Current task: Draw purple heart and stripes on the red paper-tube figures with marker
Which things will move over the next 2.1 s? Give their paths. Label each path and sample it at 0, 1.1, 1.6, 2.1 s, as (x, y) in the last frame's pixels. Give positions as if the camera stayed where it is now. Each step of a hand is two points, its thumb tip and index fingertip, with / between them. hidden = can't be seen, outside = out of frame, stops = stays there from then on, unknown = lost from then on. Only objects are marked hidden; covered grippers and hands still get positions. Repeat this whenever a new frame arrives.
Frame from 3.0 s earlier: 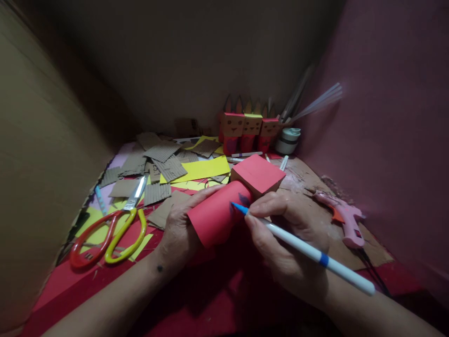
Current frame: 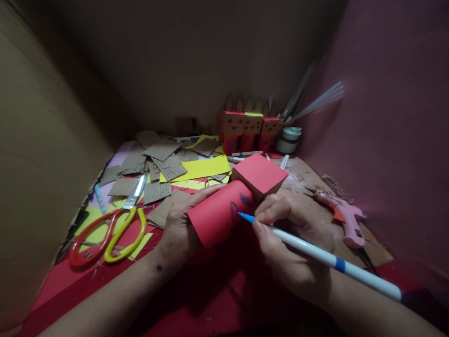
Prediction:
white marker with blue tip: (319, 255) (318, 254) (309, 249) (305, 247)
right hand: (255, 222)/(268, 237) (257, 221)/(265, 236) (252, 218)/(257, 227) (251, 217)/(256, 226)

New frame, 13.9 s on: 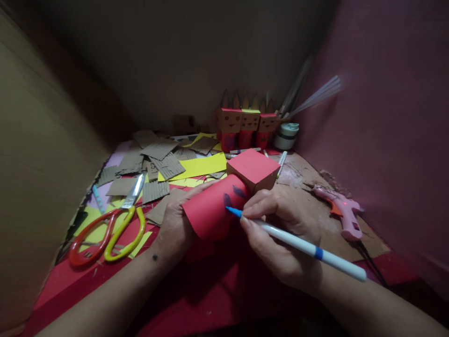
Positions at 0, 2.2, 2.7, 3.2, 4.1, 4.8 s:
white marker with blue tip: (297, 242) (291, 249) (287, 249) stops
right hand: (244, 221)/(250, 229) (240, 222)/(240, 229) stops

